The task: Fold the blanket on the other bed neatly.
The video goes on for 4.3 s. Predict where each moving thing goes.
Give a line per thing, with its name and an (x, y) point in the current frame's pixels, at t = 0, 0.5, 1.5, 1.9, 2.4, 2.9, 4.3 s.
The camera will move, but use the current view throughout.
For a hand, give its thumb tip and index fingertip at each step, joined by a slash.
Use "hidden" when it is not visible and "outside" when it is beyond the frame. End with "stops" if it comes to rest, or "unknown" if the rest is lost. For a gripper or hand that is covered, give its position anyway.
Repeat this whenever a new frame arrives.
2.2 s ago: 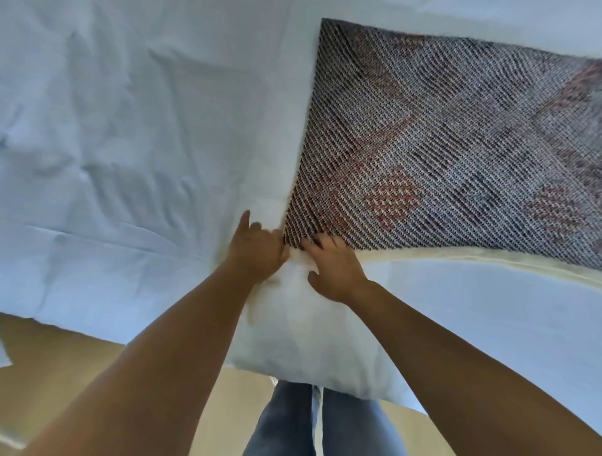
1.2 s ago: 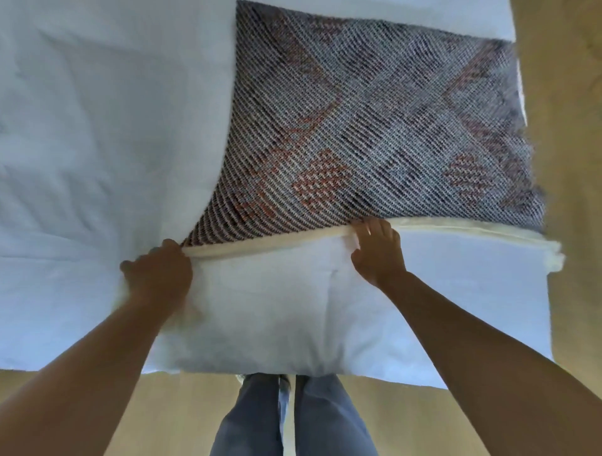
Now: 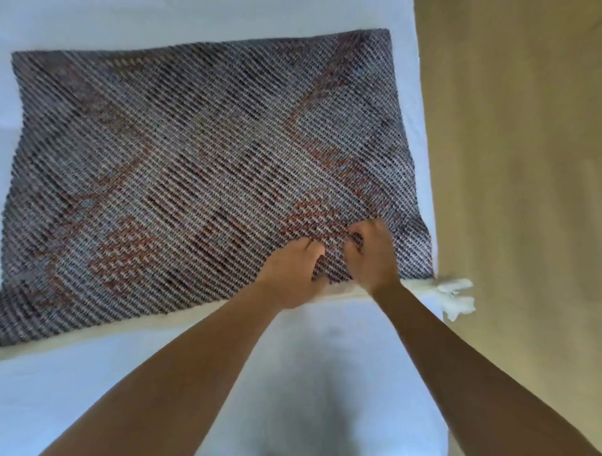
patterned knit blanket with tassels: (216, 174) (257, 162) (138, 178) (96, 196) (68, 202) (30, 222) (121, 181)
left hand: (325, 268)/(323, 248) (426, 205)/(386, 176) (94, 204)/(90, 217) (18, 238)/(28, 246) (28, 305)/(28, 284) outside (36, 73)/(39, 86)
right hand: (348, 240)/(351, 231) (391, 232)/(416, 249) (83, 285)/(101, 281) (16, 321)/(32, 308) outside outside (69, 98)/(81, 67)

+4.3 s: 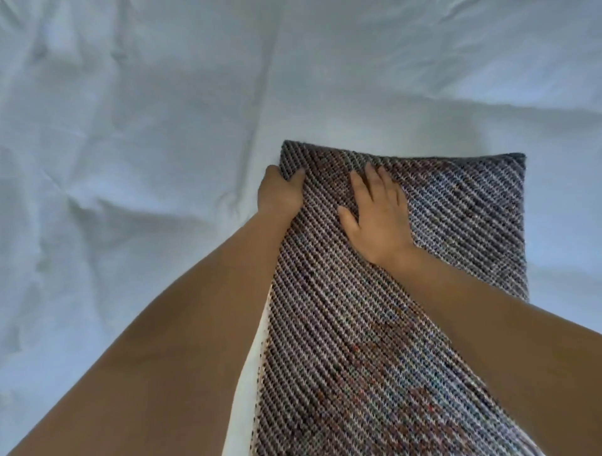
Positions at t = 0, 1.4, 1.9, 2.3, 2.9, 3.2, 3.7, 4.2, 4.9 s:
patterned knit blanket with tassels: (386, 315) (398, 332) (398, 325) (397, 334) (392, 308) (387, 318) (439, 419) outside (401, 441)
left hand: (301, 166)/(285, 171) (344, 301)/(316, 262) (341, 451)/(298, 388) (380, 247)/(355, 194) (349, 192)/(327, 154) (339, 182)/(325, 172) (330, 290)/(314, 260) outside (373, 392)/(344, 340)
right hand: (341, 205)/(355, 168) (457, 319)/(479, 284) (424, 444)/(442, 399) (426, 276)/(434, 229) (411, 203)/(444, 152) (422, 198)/(463, 172) (586, 330)/outside outside (438, 397)/(458, 343)

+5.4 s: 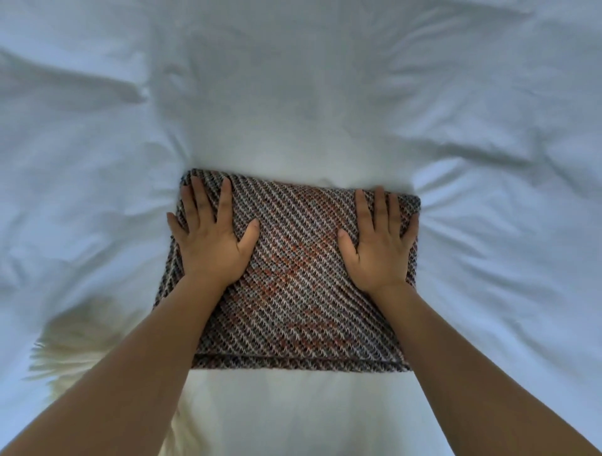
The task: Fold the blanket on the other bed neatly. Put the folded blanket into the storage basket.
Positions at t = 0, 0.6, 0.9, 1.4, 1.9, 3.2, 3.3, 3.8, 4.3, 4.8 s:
patterned knit blanket with tassels: (293, 273) (292, 287) (293, 285) outside hidden hidden hidden hidden outside outside
left hand: (254, 218)/(222, 178) (257, 277)/(195, 218) (230, 278)/(191, 250) outside/(197, 448) unknown
right hand: (340, 227)/(359, 188) (334, 278)/(373, 236) (357, 285)/(412, 265) outside unknown

